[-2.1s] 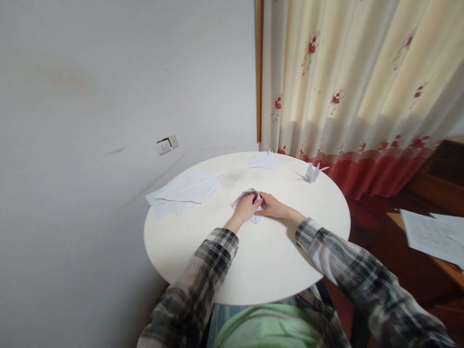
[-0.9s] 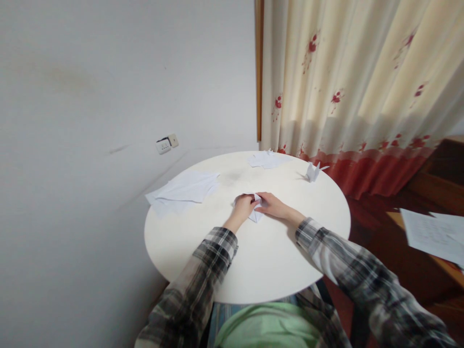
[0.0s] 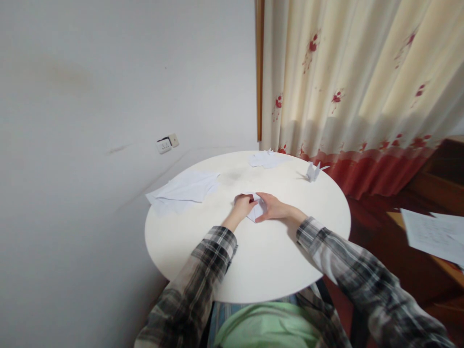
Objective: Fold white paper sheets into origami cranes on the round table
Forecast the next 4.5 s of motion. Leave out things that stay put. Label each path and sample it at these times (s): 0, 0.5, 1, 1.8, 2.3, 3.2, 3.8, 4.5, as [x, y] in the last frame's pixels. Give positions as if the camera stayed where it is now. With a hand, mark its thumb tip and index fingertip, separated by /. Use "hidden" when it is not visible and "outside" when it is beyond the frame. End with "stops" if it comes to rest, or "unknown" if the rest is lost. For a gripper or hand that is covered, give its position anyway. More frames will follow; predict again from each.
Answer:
left hand: [256, 202]/[255, 202] [257, 202]/[257, 203] [258, 193]/[257, 190] [261, 195]/[257, 191] [255, 189]/[254, 190] [260, 192]/[260, 191] [261, 190]/[256, 182] [258, 186]/[260, 186]
right hand: [256, 223]/[254, 194] [259, 203]/[255, 194] [261, 205]/[256, 194] [260, 206]/[254, 198] [259, 208]/[252, 193] stops

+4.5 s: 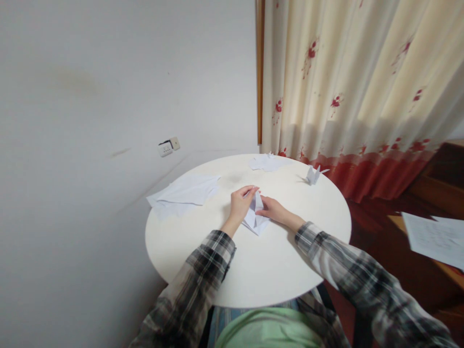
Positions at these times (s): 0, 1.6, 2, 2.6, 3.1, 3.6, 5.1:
left hand: [257, 189]/[258, 189] [260, 198]/[259, 197] [259, 198]/[260, 198] [259, 200]/[259, 199] [258, 202]/[254, 204] [252, 203]/[250, 204] [255, 205]/[249, 203]
right hand: [255, 214]/[252, 202] [255, 207]/[252, 203] [258, 203]/[261, 211] [257, 205]/[260, 208] [260, 209]/[262, 209] [265, 204]/[263, 202] [263, 207]/[261, 202]

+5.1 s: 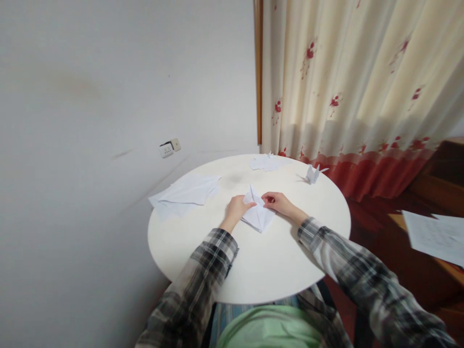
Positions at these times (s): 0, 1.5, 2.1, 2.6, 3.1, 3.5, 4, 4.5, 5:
partly folded white origami paper: [258, 211] [262, 220] [261, 216] [257, 207] [257, 208] [257, 207] [258, 201] stops
left hand: [256, 204]/[250, 202] [264, 212]/[260, 213] [262, 208]/[258, 209] [251, 203]/[251, 200] [250, 200]/[251, 198] [249, 198]/[249, 197] [249, 194]/[247, 197] [240, 186]/[247, 190] [250, 191]/[255, 192]
right hand: [264, 206]/[262, 201] [264, 194]/[262, 196] [263, 194]/[260, 189] [265, 202]/[263, 200] [265, 198]/[262, 198] [265, 196]/[263, 196] [266, 193]/[266, 192] [267, 192]/[271, 188] [265, 195]/[269, 189]

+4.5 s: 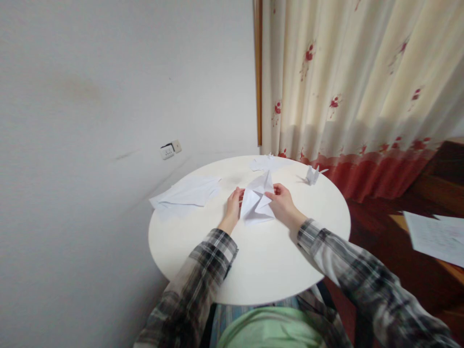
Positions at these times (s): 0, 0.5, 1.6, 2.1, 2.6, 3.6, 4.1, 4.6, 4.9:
left hand: [239, 187]/[246, 191] [249, 192]/[254, 193] [251, 193]/[254, 193] [257, 207]/[249, 192] [257, 209]/[252, 191] [257, 209]/[251, 188] stops
right hand: [266, 193]/[270, 189] [264, 196]/[268, 190] [268, 191]/[271, 190] [267, 204]/[267, 198] [267, 199]/[268, 198] unknown

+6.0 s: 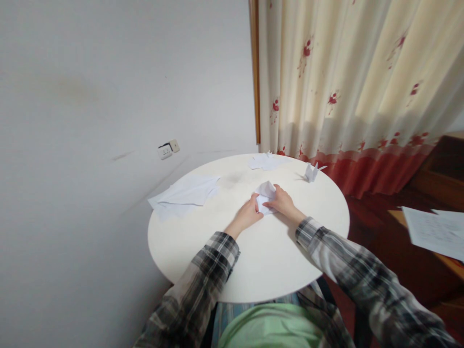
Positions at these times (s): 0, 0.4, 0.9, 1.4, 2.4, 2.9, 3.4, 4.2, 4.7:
left hand: [259, 214]/[260, 196] [260, 212]/[259, 191] [260, 210]/[260, 192] [260, 209]/[262, 200] [262, 209]/[266, 199] [265, 206]/[267, 194] [265, 209]/[268, 204] [265, 216]/[267, 203] [266, 215]/[270, 213]
right hand: [265, 204]/[273, 186] [265, 204]/[273, 186] [266, 203]/[272, 186] [266, 201]/[272, 185] [272, 192]/[273, 191] [272, 192]/[274, 191] [271, 191]/[270, 191] [267, 201]/[270, 190] [269, 201]/[268, 190]

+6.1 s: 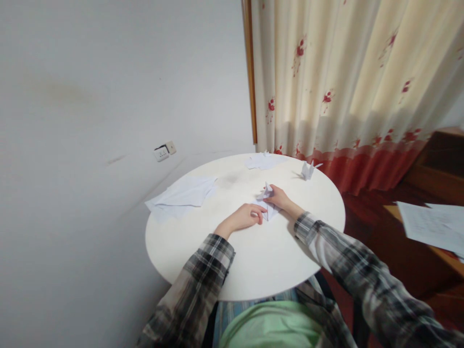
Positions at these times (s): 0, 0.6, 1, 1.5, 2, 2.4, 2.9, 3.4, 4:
left hand: [256, 220]/[264, 224] [258, 219]/[270, 220] [256, 212]/[265, 210] [254, 206]/[256, 205] [252, 204]/[254, 205] [252, 203]/[253, 206] [255, 207]/[256, 203] [252, 205]/[256, 203] [251, 207]/[258, 208]
right hand: [264, 200]/[264, 190] [264, 200]/[264, 191] [264, 200]/[263, 190] [260, 205]/[257, 196] [258, 203]/[259, 193] [263, 190]/[265, 190] [263, 205]/[263, 205] [263, 205]/[264, 205] [259, 205]/[262, 206]

